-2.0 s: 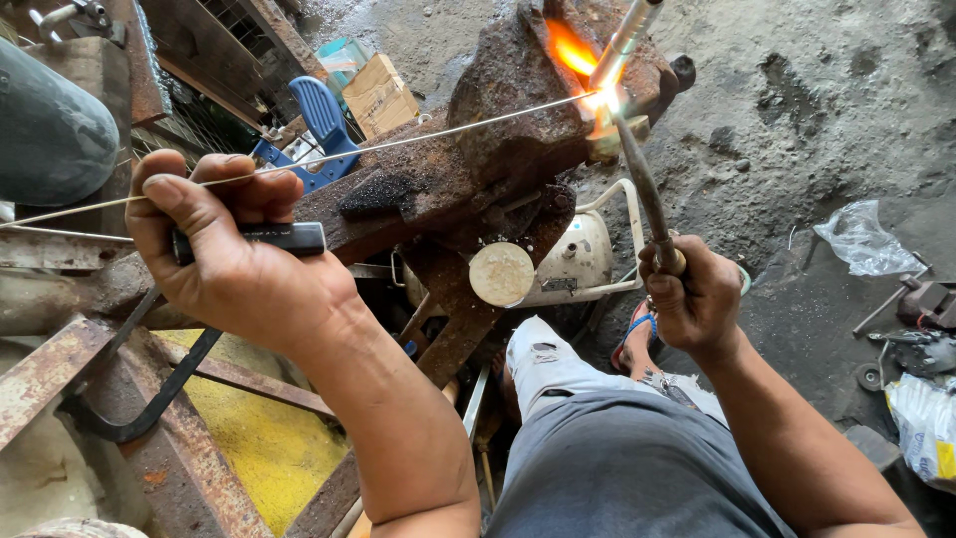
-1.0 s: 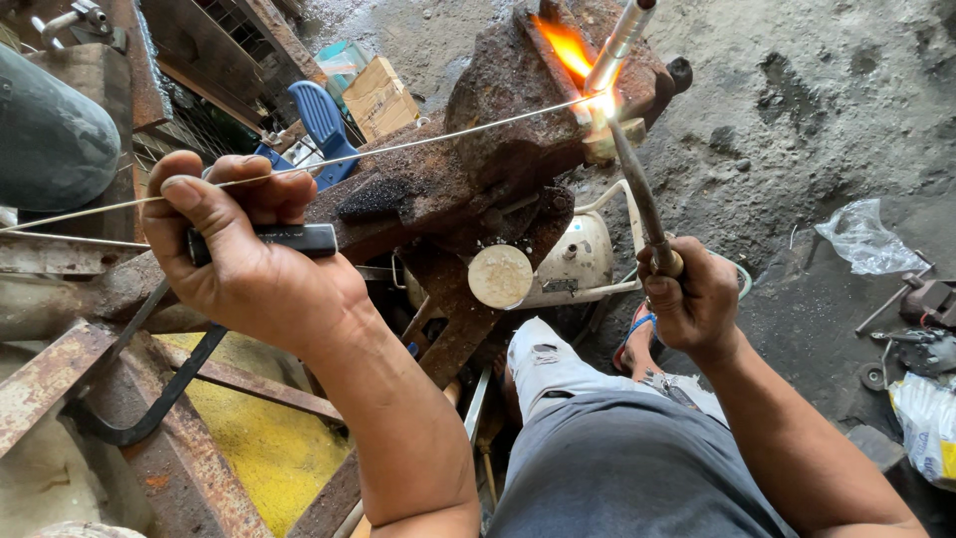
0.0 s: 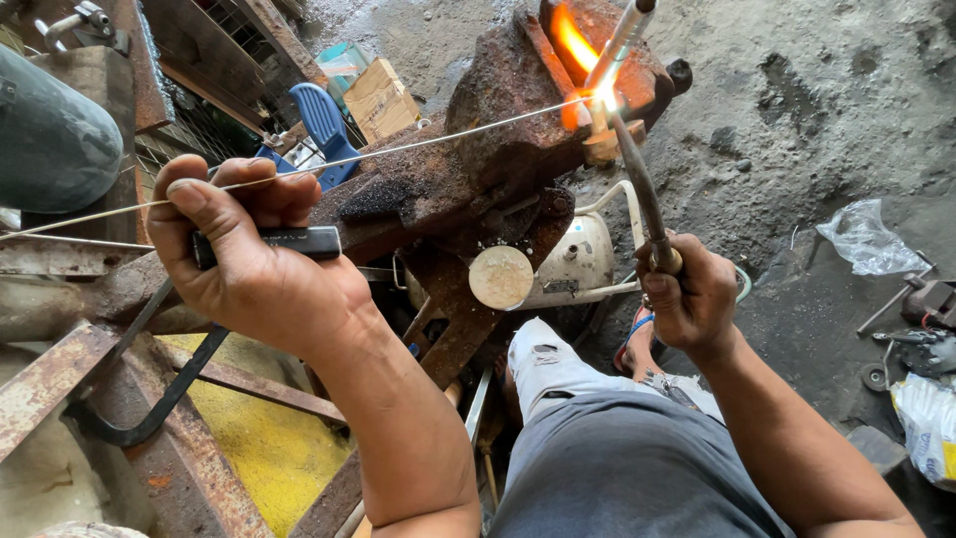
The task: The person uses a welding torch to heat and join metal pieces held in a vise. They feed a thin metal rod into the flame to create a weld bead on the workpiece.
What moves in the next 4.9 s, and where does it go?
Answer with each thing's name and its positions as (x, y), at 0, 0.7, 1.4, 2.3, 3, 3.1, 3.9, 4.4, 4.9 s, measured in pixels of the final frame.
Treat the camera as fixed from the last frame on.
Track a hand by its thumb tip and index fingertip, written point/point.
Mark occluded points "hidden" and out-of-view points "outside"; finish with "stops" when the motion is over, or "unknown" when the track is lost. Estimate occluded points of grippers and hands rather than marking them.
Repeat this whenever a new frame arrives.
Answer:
black lighter with silver tip: (273, 244) (278, 243) (283, 240) (290, 240) (291, 240) (291, 239) (298, 236) stops
left hand: (172, 186)/(193, 169) (181, 186)/(204, 169) (187, 186)/(211, 169) (198, 180)/(220, 164) (198, 181)/(220, 165) (199, 182)/(219, 165) (207, 178)/(227, 158) stops

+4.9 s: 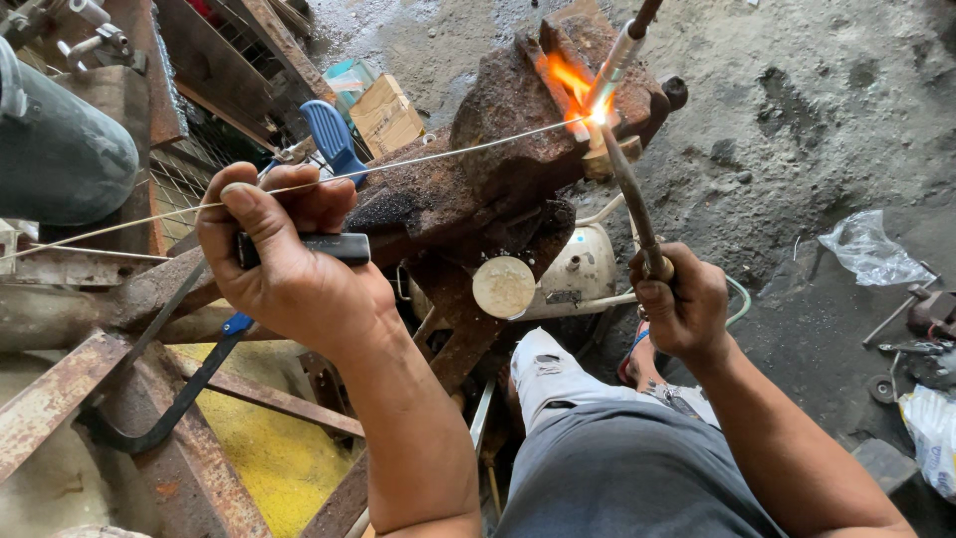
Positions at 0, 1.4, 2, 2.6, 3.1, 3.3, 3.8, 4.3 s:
gas welding torch: (651, 248) (653, 246) (653, 245) (679, 233) (763, 256) (787, 267) (780, 284) (779, 301)
thin metal filler rod: (299, 185) (298, 188) (297, 189) (295, 190) (213, 201) (189, 243) (217, 307) (223, 308)
black lighter with silver tip: (308, 248) (305, 250) (304, 250) (306, 250) (306, 287) (291, 320) (270, 335) (270, 329)
left hand: (227, 190)/(242, 173) (221, 194)/(240, 178) (224, 193)/(239, 176) (222, 192)/(239, 176) (227, 188)/(252, 189) (216, 226)/(238, 226) (270, 287)/(288, 284) (271, 281)/(288, 279)
right hand: (641, 277)/(638, 266) (641, 274)/(640, 263) (640, 273)/(638, 262) (666, 267)/(653, 258) (742, 295)/(722, 282) (764, 310)/(739, 294) (758, 327)/(737, 312) (757, 343)/(736, 327)

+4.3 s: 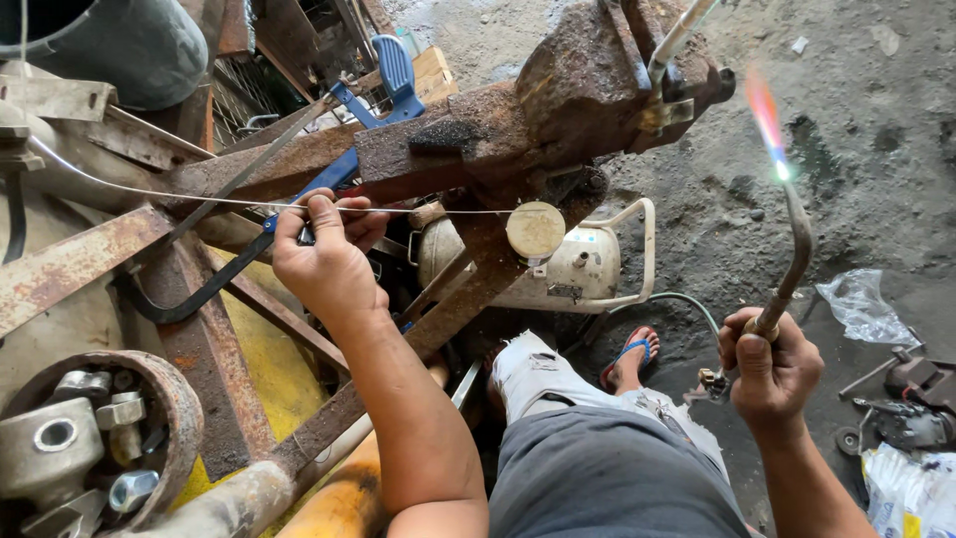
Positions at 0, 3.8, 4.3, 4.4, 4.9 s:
gas welding torch: (778, 302) (768, 241) (751, 247) (757, 243) (761, 221)
thin metal filler rod: (269, 205) hidden outside outside outside
black lighter with silver tip: (306, 236) hidden (395, 23) (397, 23) (419, 19)
right hand: (751, 335)/(733, 324) (749, 264)/(774, 243) (732, 270)/(758, 251) (737, 262)/(762, 243) (740, 249)/(765, 227)

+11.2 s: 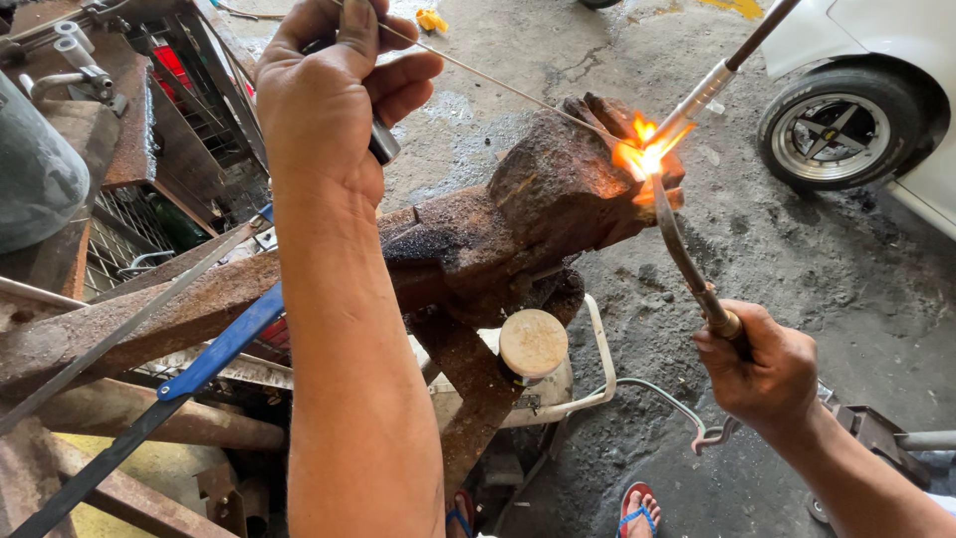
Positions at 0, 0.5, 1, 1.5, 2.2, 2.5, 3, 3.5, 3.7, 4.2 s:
thin metal filler rod: (399, 34) (399, 34) (399, 35) (398, 33) (407, 31) (407, 32) (406, 32) (414, 29) (414, 32) (422, 30)
black lighter with silver tip: (379, 139) (381, 140) (380, 139) (381, 140) (392, 139) (392, 140) (392, 139) (400, 139) (398, 140) (407, 140)
left hand: outside/(373, 1) outside/(376, 2) (357, 2)/(376, 2) (354, 0)/(374, 3) (370, 0)/(390, 4) outside/(392, 4) outside/(391, 8) outside/(400, 4) outside/(398, 3) outside/(407, 9)

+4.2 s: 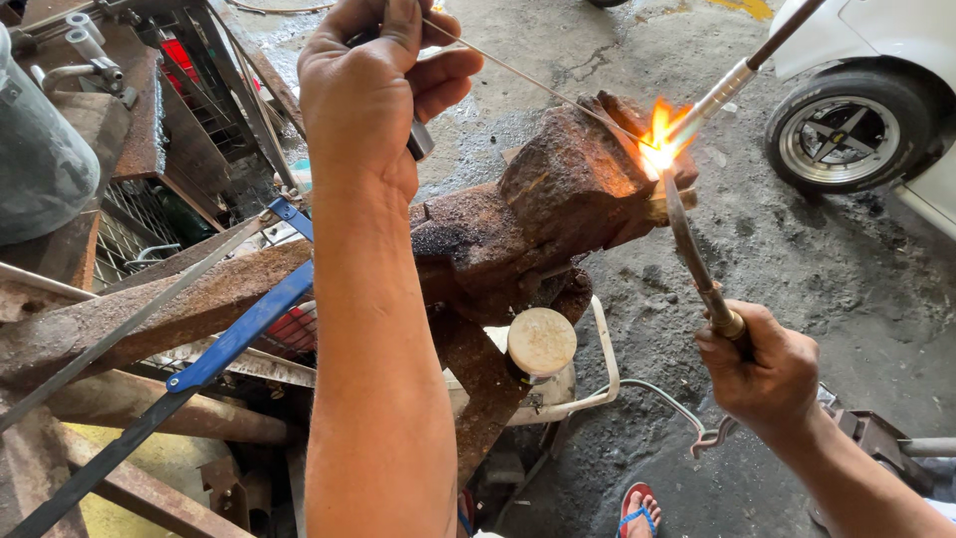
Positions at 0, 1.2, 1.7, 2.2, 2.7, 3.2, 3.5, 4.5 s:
gas welding torch: (714, 302) (714, 298) (719, 300) (731, 296) (810, 280) (772, 296) (792, 300) (775, 308)
thin metal filler rod: (435, 25) (422, 27) (420, 30) (423, 35) (328, 151) (197, 354) (176, 360) (204, 348)
black lighter with silver tip: (417, 136) (405, 135) (403, 136) (399, 139) (356, 294) (332, 427) (316, 411) (349, 402)
left hand: outside/(420, 4) outside outside (387, 0)/(408, 7) (369, 169)/(384, 186) (267, 337)/(288, 333) (245, 333)/(262, 326) (275, 321)/(292, 316)
right hand: (700, 329)/(713, 311) (699, 326)/(711, 309) (703, 327)/(715, 312) (716, 323)/(726, 313) (790, 313)/(790, 312) (769, 330)/(765, 332) (783, 332)/(779, 337) (767, 336)/(762, 328)

